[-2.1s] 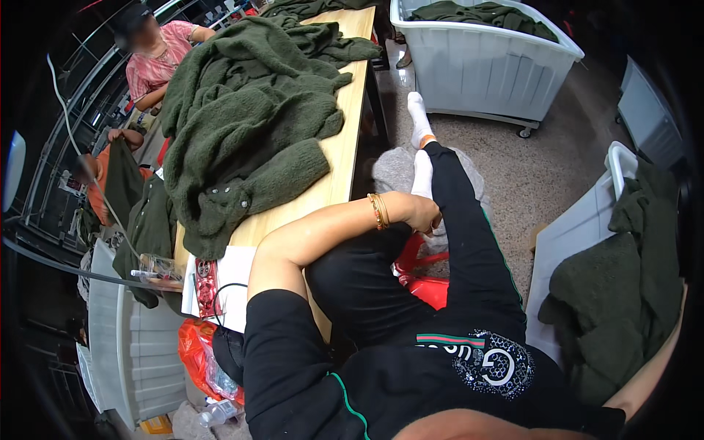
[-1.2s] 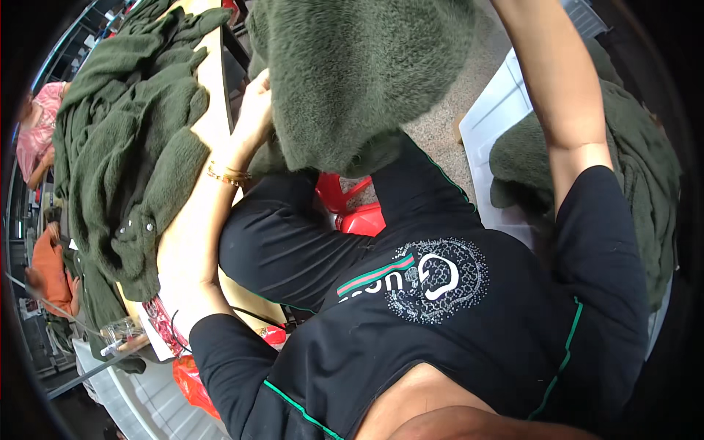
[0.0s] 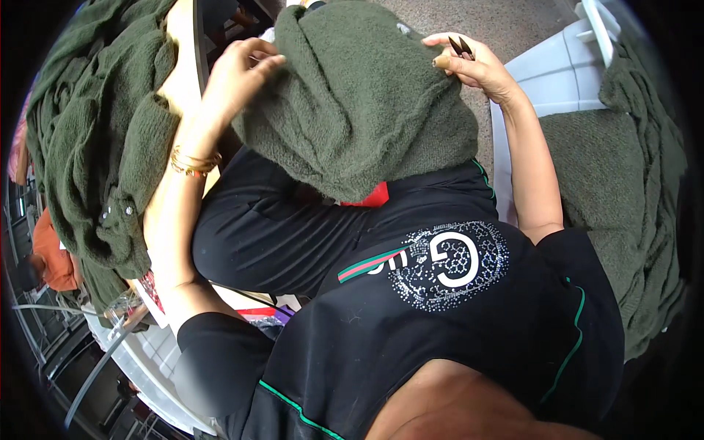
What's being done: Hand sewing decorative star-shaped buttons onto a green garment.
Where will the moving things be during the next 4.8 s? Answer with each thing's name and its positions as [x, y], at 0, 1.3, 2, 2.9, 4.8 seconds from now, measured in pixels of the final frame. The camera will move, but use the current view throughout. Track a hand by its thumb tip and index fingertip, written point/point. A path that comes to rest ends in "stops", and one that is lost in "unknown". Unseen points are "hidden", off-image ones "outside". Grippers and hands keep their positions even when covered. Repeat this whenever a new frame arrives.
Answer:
fuzzy green cardigan with sparkly buttons: [357, 104] [364, 99] [344, 118] [358, 118] [366, 88]
small dark thread snips: [463, 51] hidden [411, 40] hidden [490, 5]
left hand: [277, 63]/[269, 56] [166, 53]/[181, 37] [254, 91]/[255, 60] [268, 66]/[266, 65] [311, 44]/[318, 25]

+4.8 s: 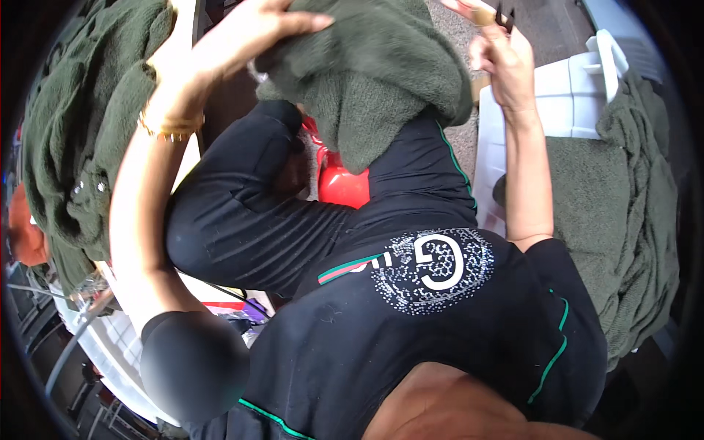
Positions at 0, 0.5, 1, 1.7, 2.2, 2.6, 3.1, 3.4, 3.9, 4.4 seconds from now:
fuzzy green cardigan with sparkly buttons: [368, 77] [392, 61] [421, 58] [352, 82] [349, 71] [380, 51] [383, 46] [388, 49] [387, 59] [382, 54]
small dark thread snips: [505, 20] hidden hidden hidden outside outside outside outside hidden hidden
left hand: [323, 22]/[331, 7] [370, 27]/[345, 22] [268, 18]/[277, 14] outside outside outside outside outside [332, 8]/[340, 13] outside

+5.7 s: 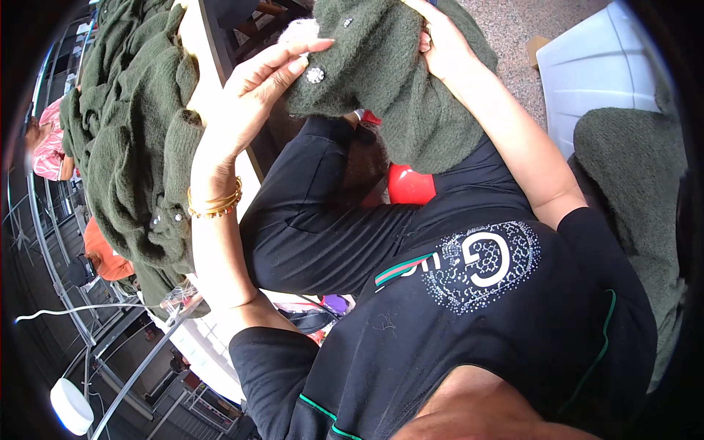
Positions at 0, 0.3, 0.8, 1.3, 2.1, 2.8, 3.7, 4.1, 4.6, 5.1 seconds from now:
fuzzy green cardigan with sparkly buttons: [391, 82] [388, 87] [384, 88] [387, 108] [386, 108] [385, 111] [382, 115] [384, 119] [377, 128] [386, 107]
small dark thread snips: hidden hidden hidden [354, 52] [345, 44] [347, 53] [345, 55] [352, 58] [361, 64] [415, 26]
left hand: [305, 64]/[326, 44] [307, 67]/[323, 51] [287, 60]/[293, 58] [287, 53]/[295, 46] [281, 50]/[288, 48] [289, 52]/[297, 51] [285, 53]/[291, 54] [300, 56]/[307, 52] [297, 53]/[308, 52] [310, 77]/[323, 62]
right hand: outside outside outside [344, 60]/[328, 37] [341, 52]/[315, 37] [341, 66]/[313, 50] [343, 68]/[323, 58] [347, 71]/[325, 60] [336, 97]/[332, 80] [382, 48]/[384, 41]

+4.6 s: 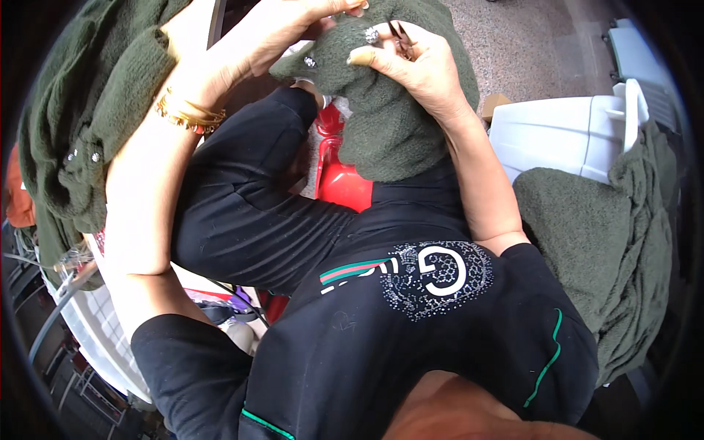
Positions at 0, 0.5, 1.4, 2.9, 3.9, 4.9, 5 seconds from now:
fuzzy green cardigan with sparkly buttons: [385, 104] [395, 90] [396, 96] [390, 94] [386, 101] [397, 101] [397, 104]
small dark thread snips: [401, 40] [465, 37] [436, 47] [404, 34] [402, 46] [400, 46] [409, 50]
left hand: outside/[363, 0] [339, 25]/[352, 22] [376, 13]/[394, 2] [365, 4]/[376, 4] [366, 16]/[374, 16] [362, 17]/[371, 23] [353, 49]/[357, 57]
right hand: [358, 57]/[359, 40] [426, 37]/[425, 33] [420, 45]/[424, 60] [400, 43]/[395, 20] [392, 56]/[388, 31] [398, 56]/[388, 43] [407, 57]/[396, 44]

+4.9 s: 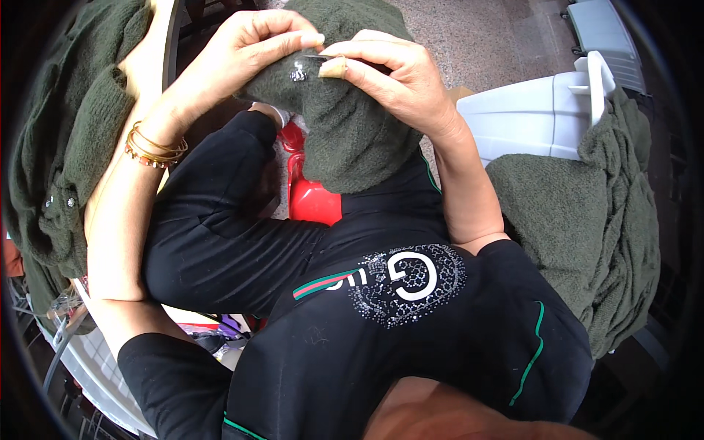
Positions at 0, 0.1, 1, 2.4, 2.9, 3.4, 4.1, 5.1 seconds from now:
fuzzy green cardigan with sparkly buttons: [347, 115] [346, 118] [341, 112] [363, 100] [437, 129] [210, 44] [93, 49] [93, 49]
small dark thread snips: [341, 58] [352, 60] [370, 43] hidden hidden hidden hidden hidden
left hand: [299, 35]/[310, 39] [293, 70]/[301, 77] [278, 24]/[280, 36] [344, 228]/[328, 184] [443, 259]/[492, 181] unknown
right hand: [341, 69]/[329, 57] [351, 68]/[338, 56] [351, 51]/[346, 46] [341, 52]/[343, 52] unknown

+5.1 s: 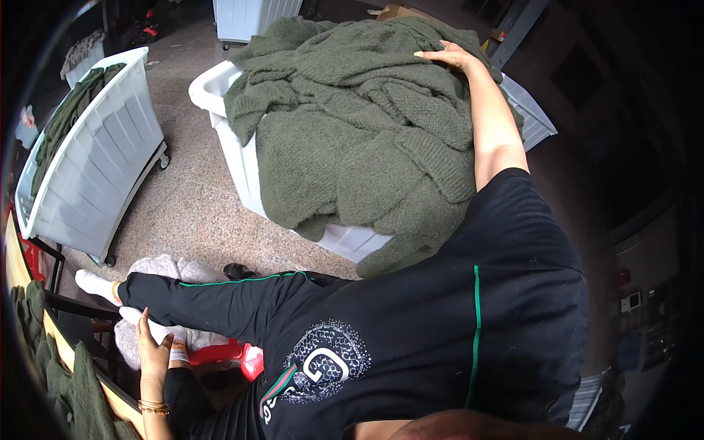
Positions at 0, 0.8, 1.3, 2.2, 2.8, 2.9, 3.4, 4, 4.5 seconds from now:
fuzzy green cardigan with white label: [368, 66] [329, 84] [173, 220] [180, 314] [192, 299] [164, 294] [179, 321] [201, 321] [201, 323]
fuzzy green cardigan with white label: hidden hidden hidden [317, 69] [317, 69] [317, 69] [221, 133] [285, 150] [282, 160]
left hand: [168, 340]/[144, 308] [160, 346]/[132, 314] [156, 336]/[135, 309] [109, 361]/[105, 347] [138, 233]/[142, 217] [81, 247]/[86, 227] [88, 421]/[81, 411] [129, 347]/[116, 312] [141, 309]/[143, 294]
right hand: [421, 56]/[442, 40] [290, 18]/[309, 4] [48, 289]/[36, 275] [116, 350]/[120, 353] [172, 366]/[154, 352] [187, 344]/[172, 343] [204, 257]/[191, 256] [184, 262]/[176, 249] [179, 285]/[165, 268]

